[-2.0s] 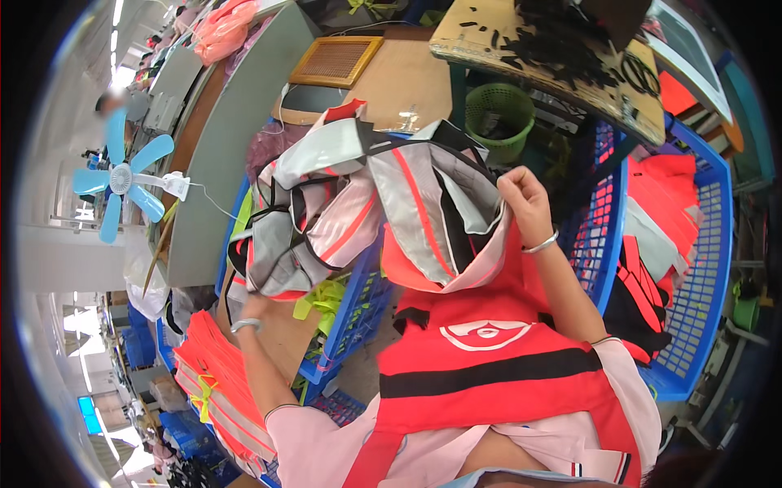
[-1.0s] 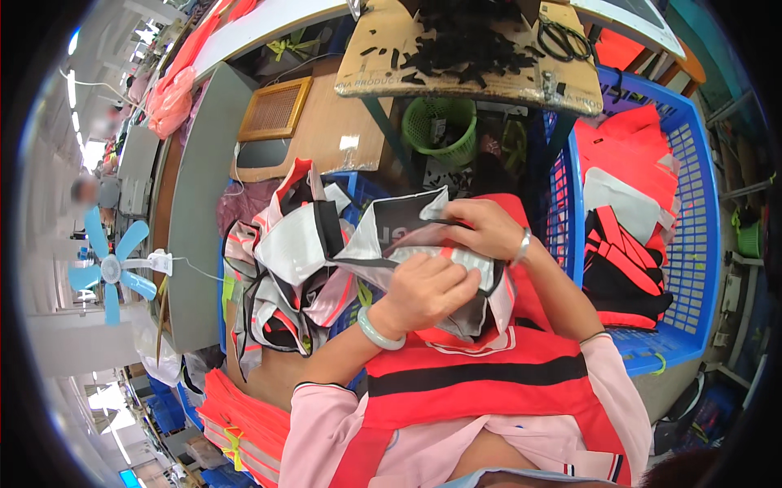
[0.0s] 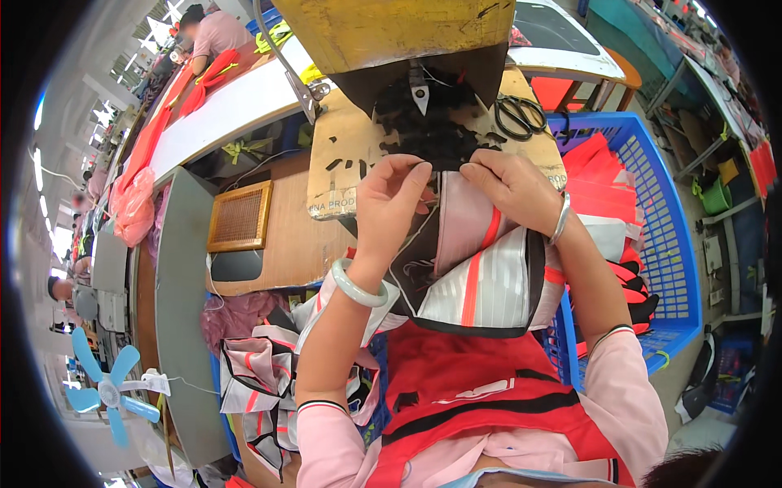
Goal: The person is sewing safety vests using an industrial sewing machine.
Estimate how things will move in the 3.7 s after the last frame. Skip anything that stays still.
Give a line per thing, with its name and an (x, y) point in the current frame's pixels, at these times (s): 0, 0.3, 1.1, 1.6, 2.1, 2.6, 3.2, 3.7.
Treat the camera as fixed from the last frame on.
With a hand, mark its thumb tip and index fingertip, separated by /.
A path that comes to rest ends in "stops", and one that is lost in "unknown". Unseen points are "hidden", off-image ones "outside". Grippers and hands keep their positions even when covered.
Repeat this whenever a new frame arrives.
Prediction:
red and grey vest panel with black trim: (477, 262) (472, 233) (471, 217) (480, 230) (456, 297) (464, 323) (455, 310) (453, 283)
left hand: (424, 170)/(423, 163) (407, 137)/(409, 144) (402, 119)/(400, 127) (364, 123)/(384, 127) (395, 277)/(396, 276) (457, 286)/(444, 264) (441, 250)/(438, 242) (427, 212)/(425, 202)
right hand: (468, 171)/(478, 178) (451, 144)/(467, 150) (444, 125)/(455, 132) (460, 150)/(471, 159) (481, 271)/(477, 247) (462, 273)/(461, 271) (484, 259)/(464, 244) (480, 210)/(465, 202)

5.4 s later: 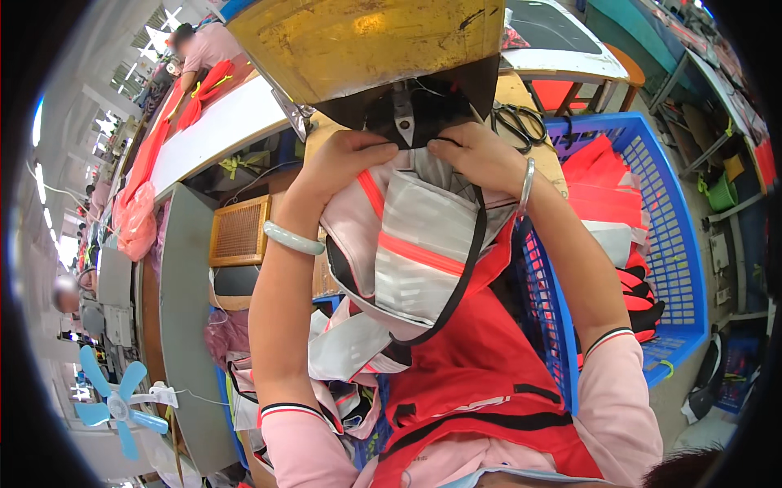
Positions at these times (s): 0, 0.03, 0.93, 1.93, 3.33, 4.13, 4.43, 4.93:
red and grey vest panel with black trim: (409, 242) (408, 242) (476, 321) (470, 334) (425, 250) (420, 249) (464, 272) (508, 344)
left hand: (391, 152)/(388, 152) (391, 152)/(388, 152) (381, 300)/(370, 278) (440, 277)/(446, 267) (399, 170)/(396, 164) (385, 163)/(383, 160) (457, 243)/(445, 242) (458, 319)/(455, 289)
right hand: (433, 146)/(442, 156) (432, 145)/(442, 156) (538, 272)/(538, 280) (480, 266)/(483, 252) (432, 165)/(434, 166) (454, 163)/(455, 168) (459, 309)/(447, 291) (465, 304)/(469, 297)

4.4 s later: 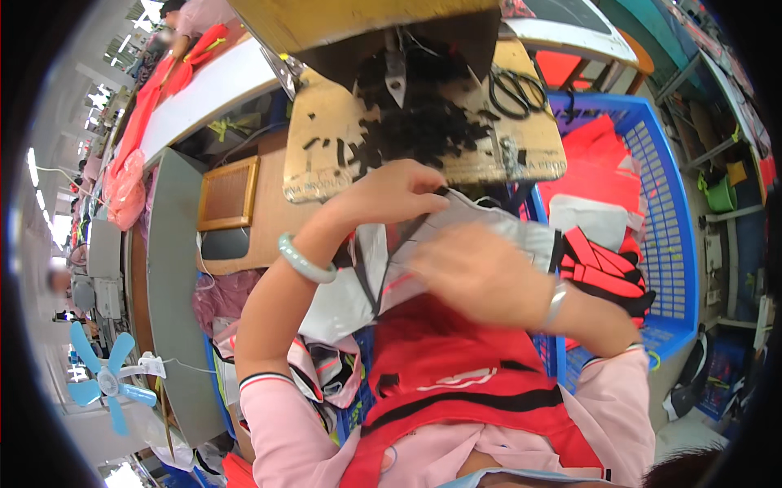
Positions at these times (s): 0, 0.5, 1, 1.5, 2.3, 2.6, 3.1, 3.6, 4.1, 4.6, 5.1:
red and grey vest panel with black trim: (452, 238) (497, 309) (449, 287) (426, 235) (427, 211) (424, 214) (481, 264) (515, 295) (531, 300) (512, 304) (512, 283)
red and grey vest panel with black trim: (336, 311) (336, 311) (336, 311) (336, 311) (336, 311) (336, 311) (336, 311) (336, 311) (363, 331) (356, 318) (379, 257)
left hand: (446, 206)/(433, 205) (444, 288)/(442, 255) (401, 241)/(395, 224) (387, 149)/(377, 137) (379, 127)/(376, 123) (378, 124)/(375, 122) (412, 215)/(394, 224) (446, 278)/(455, 246) (466, 314)/(479, 303) (425, 350)/(423, 331) (397, 197)/(398, 191)
right hand: (445, 276)/(432, 256) (452, 272)/(456, 265) (466, 234)/(463, 214) (435, 152)/(439, 146) (425, 126)/(428, 114) (424, 123)/(428, 110) (587, 194)/(589, 179) (465, 262)/(466, 256) (473, 347)/(475, 337) (479, 322)/(482, 308) (462, 173)/(465, 168)

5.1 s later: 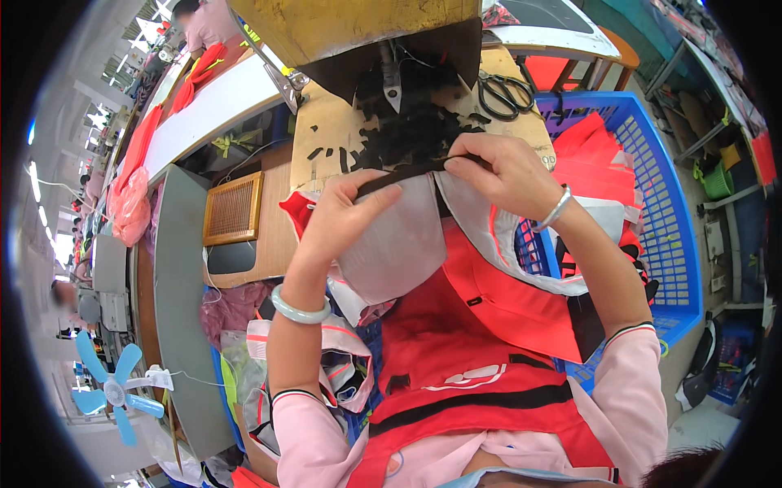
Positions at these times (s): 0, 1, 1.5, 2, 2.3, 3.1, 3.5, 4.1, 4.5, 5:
red and grey vest panel with black trim: (513, 274) (500, 258) (510, 257) (590, 222) stops
red and grey vest panel with black trim: (385, 244) (366, 221) (357, 240) (394, 281) (413, 282) (402, 304) (455, 307) (420, 270) (415, 243) (409, 220)
left hand: (398, 194)/(399, 190) (367, 128)/(372, 134) (344, 166)/(348, 169) (418, 281)/(414, 270) (417, 289)/(420, 279) (383, 362)/(382, 338) (462, 275)/(457, 277) (423, 216)/(421, 204) (398, 169)/(400, 158) (390, 141)/(394, 134)
right hand: (456, 168)/(460, 164) (417, 113)/(425, 112) (520, 109)/(521, 115) (684, 156)/(687, 124) (411, 311)/(398, 263) (438, 372)/(436, 361) (492, 287)/(500, 277) (451, 202)/(455, 198) (435, 159)/(434, 159) (423, 132)/(425, 133)

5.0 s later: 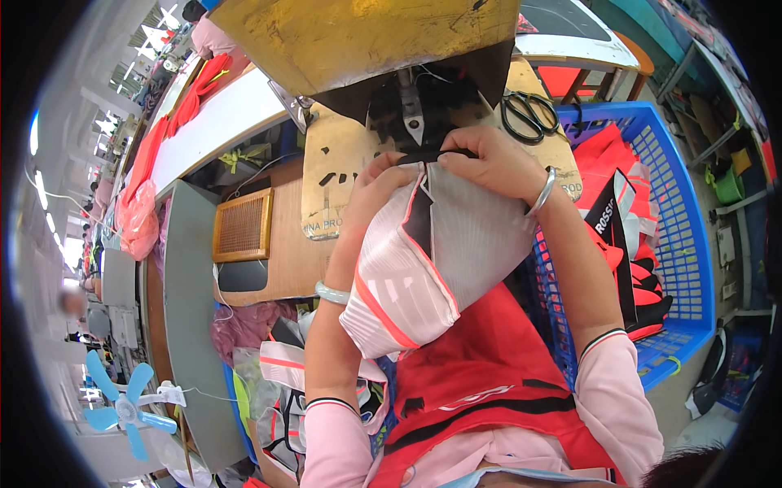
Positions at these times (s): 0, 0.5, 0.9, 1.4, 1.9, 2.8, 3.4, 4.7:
red and grey vest panel with black trim: (430, 256) (427, 249) (425, 245) (429, 332) (459, 356) (453, 308) (428, 250) (446, 282)
left hand: (409, 171)/(413, 162) (402, 158)/(401, 152) (395, 157)/(394, 154) (407, 289)/(406, 275) (532, 305)/(525, 288) (423, 256)/(426, 237) (405, 181)/(396, 174) (464, 248)/(447, 254)
right hand: (446, 163)/(447, 162) (439, 151)/(440, 149) (437, 147)/(438, 146) (502, 285)/(497, 277) (447, 311)/(449, 294) (475, 246)/(479, 226) (443, 179)/(449, 165) (466, 362)/(448, 330)

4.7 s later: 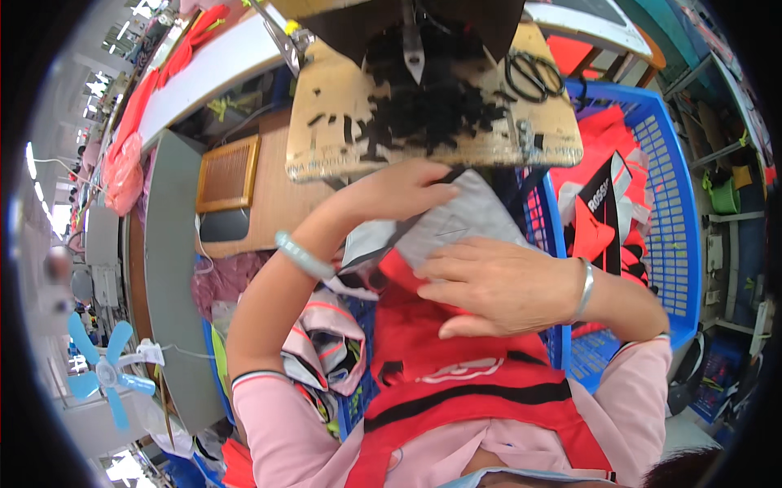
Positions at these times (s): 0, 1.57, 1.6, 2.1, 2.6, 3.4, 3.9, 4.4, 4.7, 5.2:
red and grey vest panel with black trim: (434, 232) (446, 250) (446, 247) (440, 231) (437, 227) (437, 223) (460, 247) (500, 293) (530, 289) (524, 293)
left hand: (456, 197)/(437, 203) (406, 138)/(393, 133) (405, 133)/(391, 130) (395, 108)/(388, 107) (389, 98)/(381, 101) (390, 93)/(382, 90) (379, 180)/(378, 172) (451, 250)/(454, 230) (486, 246)/(474, 247) (444, 287)/(442, 266)
right hand: (451, 319)/(434, 282) (454, 129)/(461, 123) (453, 124)/(459, 120) (438, 102)/(444, 102) (435, 88)/(437, 91) (441, 87)/(445, 83) (510, 160)/(499, 148) (572, 249)/(574, 237) (428, 291)/(424, 273) (490, 273)/(494, 260)

